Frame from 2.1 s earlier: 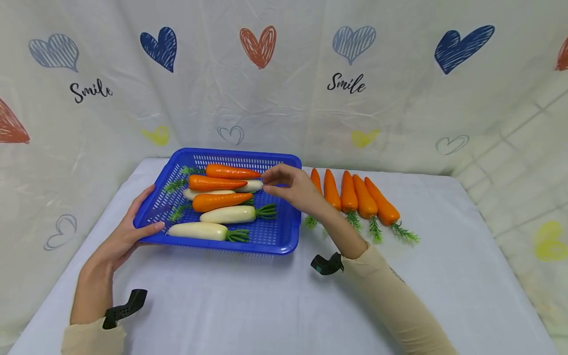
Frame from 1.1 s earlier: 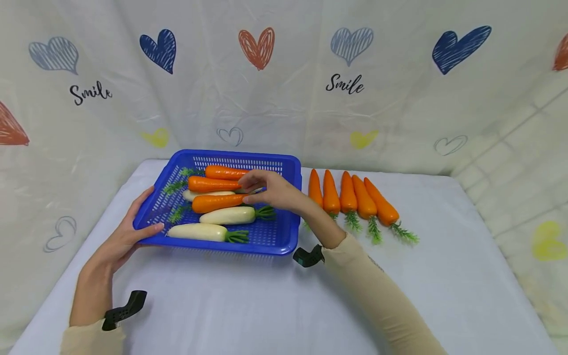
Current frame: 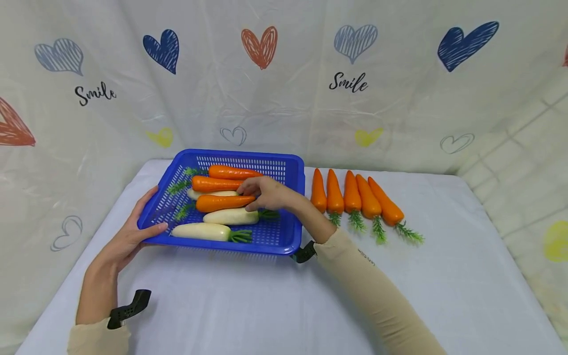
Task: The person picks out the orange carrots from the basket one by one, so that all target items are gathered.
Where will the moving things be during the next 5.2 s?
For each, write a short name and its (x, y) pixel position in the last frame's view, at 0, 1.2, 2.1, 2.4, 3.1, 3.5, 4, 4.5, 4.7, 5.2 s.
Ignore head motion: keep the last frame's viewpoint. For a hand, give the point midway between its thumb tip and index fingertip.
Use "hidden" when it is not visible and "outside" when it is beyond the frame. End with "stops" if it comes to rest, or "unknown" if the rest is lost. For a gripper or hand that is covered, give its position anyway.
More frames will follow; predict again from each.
orange toy carrot: (223, 202) (229, 191) (253, 171) (262, 169) (286, 161) (306, 160) (328, 162) (346, 167) (354, 170) (369, 176)
right hand: (248, 203) (247, 181) (277, 151) (289, 145) (317, 134) (334, 128) (355, 127) (373, 132) (379, 136) (389, 144)

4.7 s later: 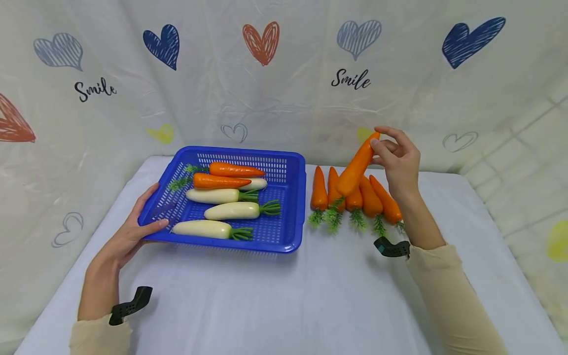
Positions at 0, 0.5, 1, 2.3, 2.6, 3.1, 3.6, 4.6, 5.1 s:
orange toy carrot: (356, 169) (372, 175) (392, 181) (427, 192) (436, 194) (411, 203) (407, 202) (399, 199) (397, 201)
right hand: (382, 134) (392, 142) (409, 149) (432, 161) (436, 164) (417, 177) (419, 188) (414, 201) (412, 203)

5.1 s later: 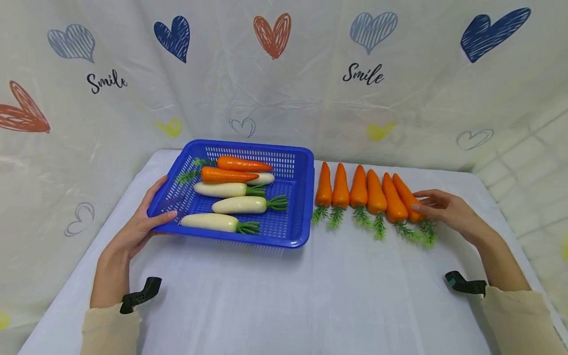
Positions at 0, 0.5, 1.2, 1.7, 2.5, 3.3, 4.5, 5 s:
right hand: (422, 202) (426, 200) (419, 181) (400, 173) (355, 173) (326, 167) (284, 165) (268, 167)

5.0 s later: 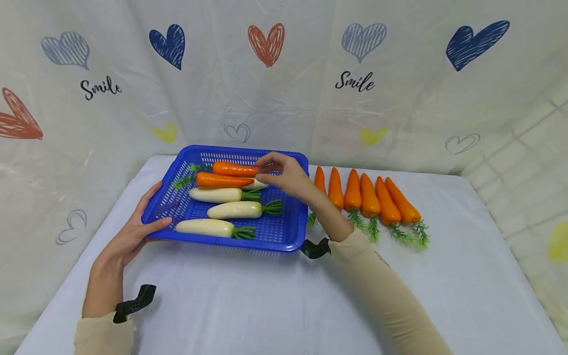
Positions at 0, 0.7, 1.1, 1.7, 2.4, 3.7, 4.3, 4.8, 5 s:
orange toy carrot: (222, 181) (222, 181) (222, 181) (222, 181) (222, 181) (221, 185) (221, 179) (229, 166) (229, 162)
right hand: (263, 171) (251, 180) (254, 175) (259, 164) (234, 159) (235, 188) (236, 175) (245, 160) (246, 155)

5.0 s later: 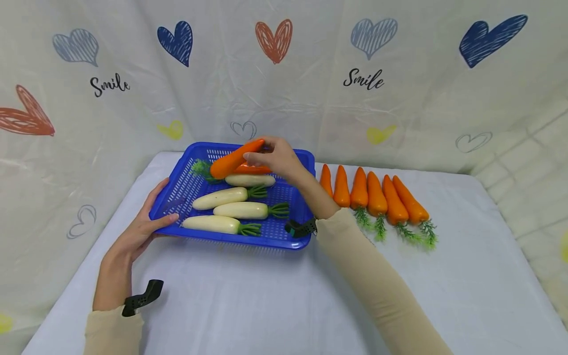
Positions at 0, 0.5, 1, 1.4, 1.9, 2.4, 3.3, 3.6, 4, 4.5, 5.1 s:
orange toy carrot: (235, 160) (250, 144) (287, 140) (310, 138) (330, 140) (347, 150) (377, 158) (390, 159) (404, 165) (427, 173) (446, 184)
right hand: (252, 153) (272, 136) (300, 123) (327, 110) (349, 108) (365, 118) (396, 125) (409, 128) (422, 135) (442, 144) (455, 154)

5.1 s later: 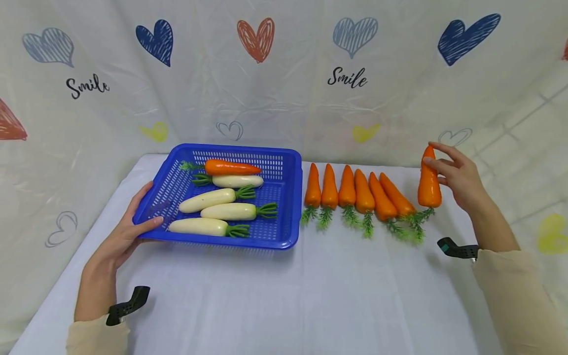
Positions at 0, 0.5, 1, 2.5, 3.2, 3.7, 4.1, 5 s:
orange toy carrot: (429, 179) (440, 185) (452, 184) (423, 196) (408, 198) (406, 199) (409, 207) (409, 207)
right hand: (437, 151) (442, 157) (452, 157) (441, 198) (424, 202) (423, 201) (422, 193) (385, 172)

